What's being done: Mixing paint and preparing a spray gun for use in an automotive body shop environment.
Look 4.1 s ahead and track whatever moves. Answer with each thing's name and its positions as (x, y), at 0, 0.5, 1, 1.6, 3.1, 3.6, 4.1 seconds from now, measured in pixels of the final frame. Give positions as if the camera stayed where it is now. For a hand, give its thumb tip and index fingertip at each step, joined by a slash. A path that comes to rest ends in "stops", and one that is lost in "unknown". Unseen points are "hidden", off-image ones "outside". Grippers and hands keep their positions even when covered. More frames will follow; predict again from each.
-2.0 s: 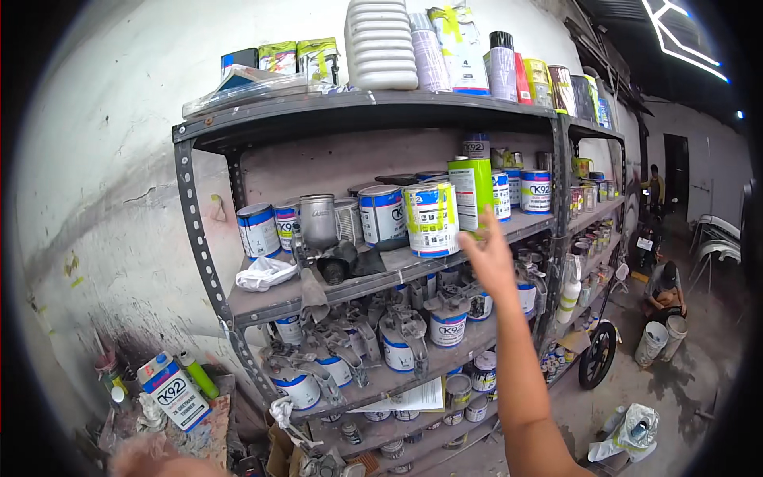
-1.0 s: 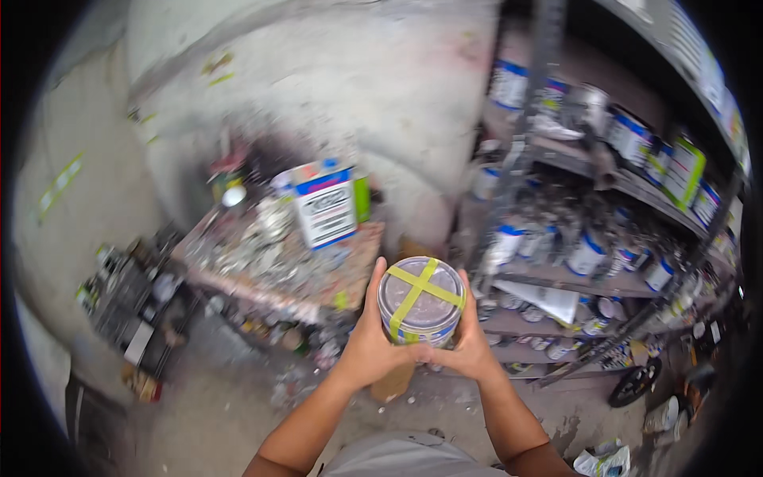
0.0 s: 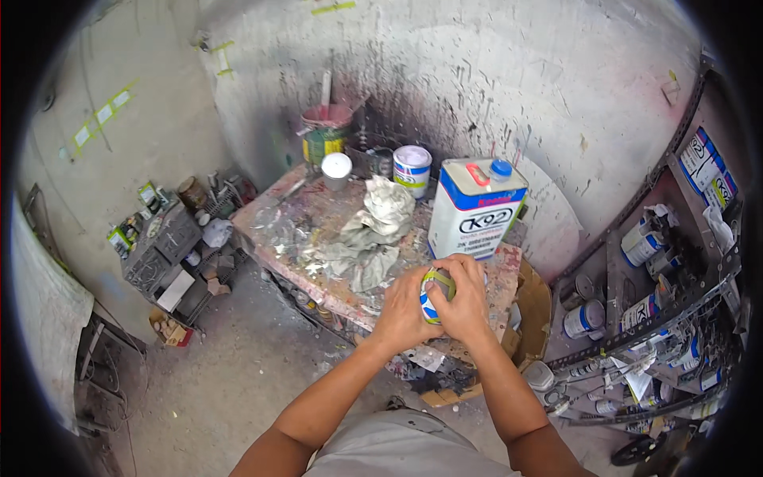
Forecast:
round paint can with green tape: (434, 301) (456, 306) (468, 315) (443, 304) (407, 301) (407, 288) (407, 288)
round metal paint can lid: (439, 283) hidden hidden (459, 292) (416, 282) (411, 269) (411, 269)
left hand: (445, 324)/(428, 267) (454, 330)/(458, 274) (459, 341)/(476, 287) (441, 331)/(450, 273) (377, 272)/(376, 254) (369, 274)/(370, 266) (368, 259)/(377, 242)
right hand: (434, 284)/(441, 263) (466, 292)/(479, 271) (489, 306)/(490, 287) (441, 314)/(466, 266) (413, 286)/(429, 255) (363, 113)/(356, 104) (373, 88)/(376, 91)

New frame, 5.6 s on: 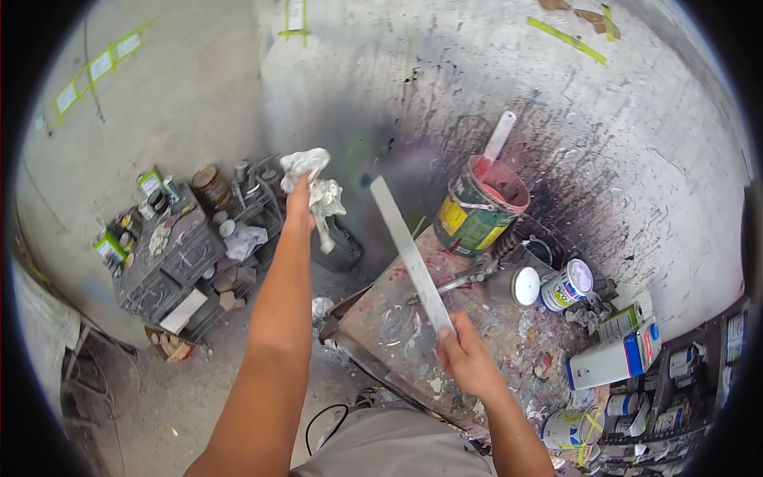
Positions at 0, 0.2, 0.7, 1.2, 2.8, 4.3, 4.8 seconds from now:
round paint can with green tape: (571, 429) (571, 429) (571, 429) (571, 429) (571, 429) (575, 439) (591, 431)
round metal paint can lid: (591, 426) (591, 426) (591, 426) (591, 426) (591, 426) (580, 426) (602, 405)
crumpled white rag: (314, 185) (337, 223) (348, 193) (392, 256) (452, 337) stops
flat metal stirring stick: (412, 260) (388, 228) (384, 264) (443, 339) outside outside outside
left hand: (307, 173)/(318, 175) (316, 198)/(334, 195) (345, 179)/(344, 180) (389, 239)/(373, 259) outside (581, 439)/(599, 430) (610, 416)/(617, 401)
right hand: (436, 329)/(438, 325) (445, 269)/(455, 268) (412, 311)/(425, 309) (513, 195)/(509, 182) outside (582, 439)/(572, 445) (580, 445)/(569, 452)

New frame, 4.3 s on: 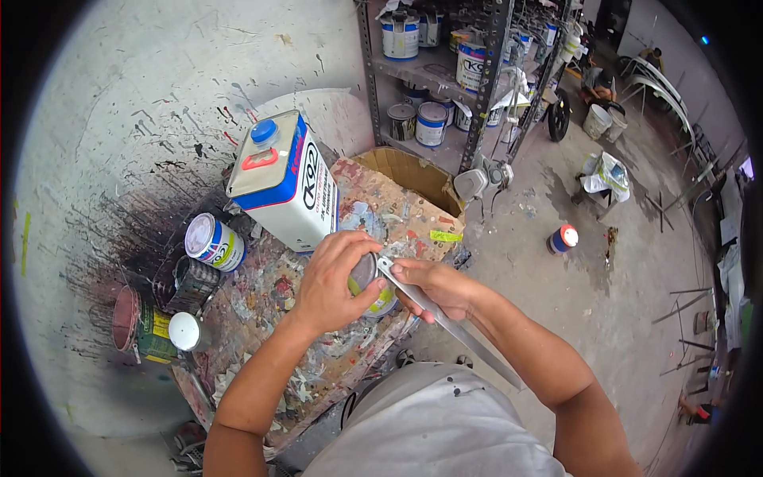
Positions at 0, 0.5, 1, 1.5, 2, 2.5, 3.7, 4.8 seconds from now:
round paint can with green tape: (374, 293) (356, 283) (356, 283) (356, 283) (356, 283) (356, 283) (382, 296) (386, 297)
round metal paint can lid: (364, 274) (324, 253) (328, 295) (302, 276) (281, 287) (307, 318) hidden (312, 322)
flat metal stirring stick: (447, 321) (453, 313) (459, 318) (450, 336) (464, 341) (560, 249) (462, 330) (476, 330)
left hand: (381, 281)/(377, 249) (327, 264)/(326, 227) (323, 311)/(335, 260) (267, 264)/(296, 229) (242, 268)/(271, 238) (287, 297)/(300, 284) (400, 333)/(359, 263) (403, 334)/(364, 261)
right hand: (395, 264)/(398, 282) (405, 266)/(409, 285) (421, 286)/(427, 306) (415, 321)/(422, 332) (431, 326)/(440, 337) (626, 220)/(602, 215) (409, 325)/(397, 307) (423, 313)/(413, 295)

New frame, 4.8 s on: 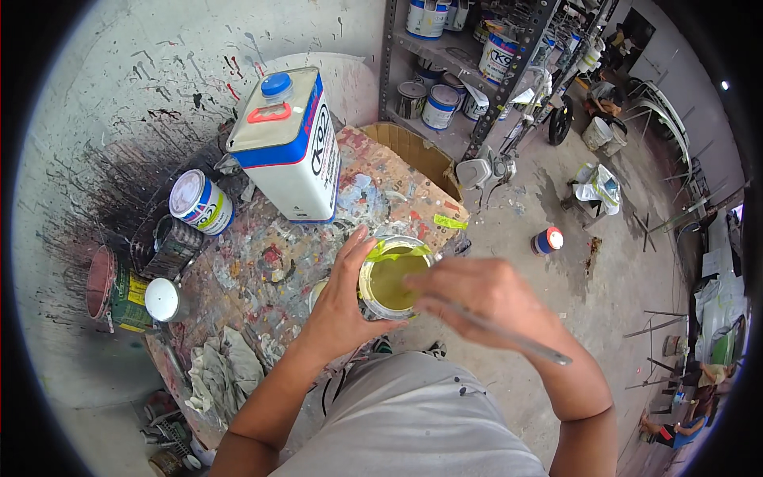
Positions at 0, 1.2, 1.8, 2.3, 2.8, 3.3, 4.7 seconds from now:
round paint can with green tape: (395, 280) (380, 254) (398, 267) (408, 263) (386, 244) (379, 246) (378, 247)
flat metal stirring stick: (489, 324) (504, 229) (486, 260) (487, 265) (520, 215) (508, 217) (490, 248)
left hand: (402, 320)/(372, 238) (385, 299)/(344, 216) (395, 314)/(371, 226) (399, 307)/(383, 222) (389, 285)/(357, 205) (386, 283)/(331, 201) (297, 238)/(301, 229)
right hand: (434, 301)/(426, 281) (560, 226)/(540, 210) (431, 277)/(421, 256) (454, 279)/(444, 263) (568, 212)/(548, 199) (558, 215)/(537, 203) (514, 254)/(503, 238)

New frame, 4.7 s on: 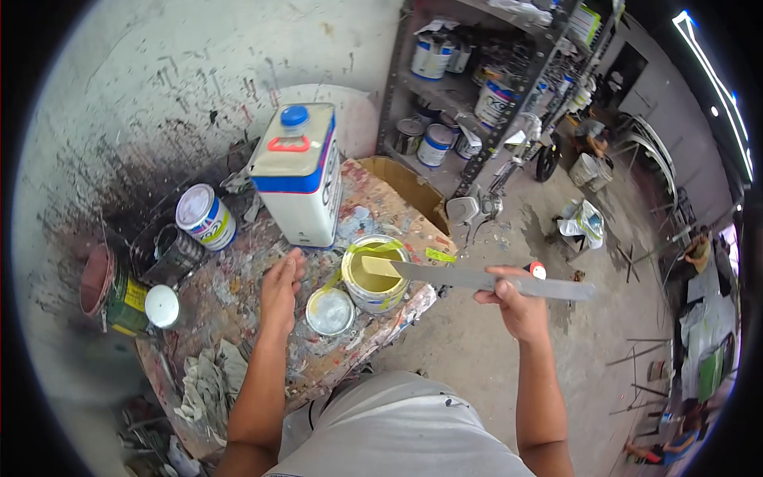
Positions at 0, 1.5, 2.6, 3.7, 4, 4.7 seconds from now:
round metal paint can lid: (330, 311) (328, 324) hidden hidden hidden (378, 268)
crumpled white rag: (212, 388) (212, 388) (212, 388) (220, 375) (213, 378) (143, 407)
flat metal stirring stick: (477, 279) (467, 251) (522, 249) (96, 255) (79, 263) (124, 412)
left hand: (298, 261)/(301, 253) (309, 327)/(300, 330) (393, 287)/(368, 253) (263, 375)/(242, 364) (216, 380)/(206, 371) (137, 408)/(131, 394)
right hand: (498, 284)/(488, 270) (499, 243)/(483, 235) (547, 254)/(534, 245) (91, 264)/(93, 252) (82, 282)/(85, 274) (154, 425)/(141, 430)

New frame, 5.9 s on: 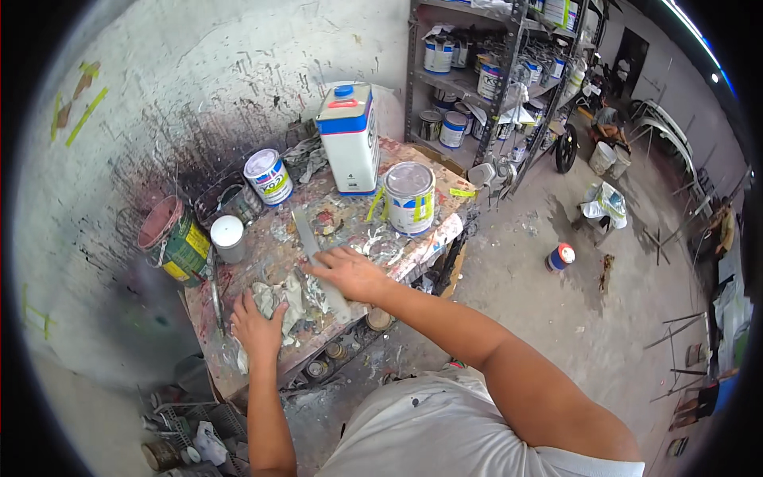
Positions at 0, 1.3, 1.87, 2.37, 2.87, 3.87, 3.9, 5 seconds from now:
round paint can with green tape: (410, 199) (398, 204) (390, 213) stops
round metal paint can lid: (410, 180) (398, 184) (392, 189) (387, 194) stops
crumpled white rag: (284, 305) (267, 318) stops
roll of green masking tape: hidden hidden hidden hidden (500, 134) (555, 156) (554, 155) (453, 144)
left hand: (278, 309)/(241, 292) (403, 211)/(362, 170) (440, 101)/(416, 95) (502, 111)/(474, 114) (536, 153)/(520, 149) (544, 156)/(542, 161) (542, 156)/(542, 161) (442, 155)/(440, 158)
right hand: (335, 280)/(310, 266) (547, 286)/(548, 274) (555, 203)/(551, 201) (501, 126)/(500, 117) (500, 129)/(498, 128) (565, 156)/(559, 158) (563, 153)/(558, 156) (482, 172)/(472, 138)

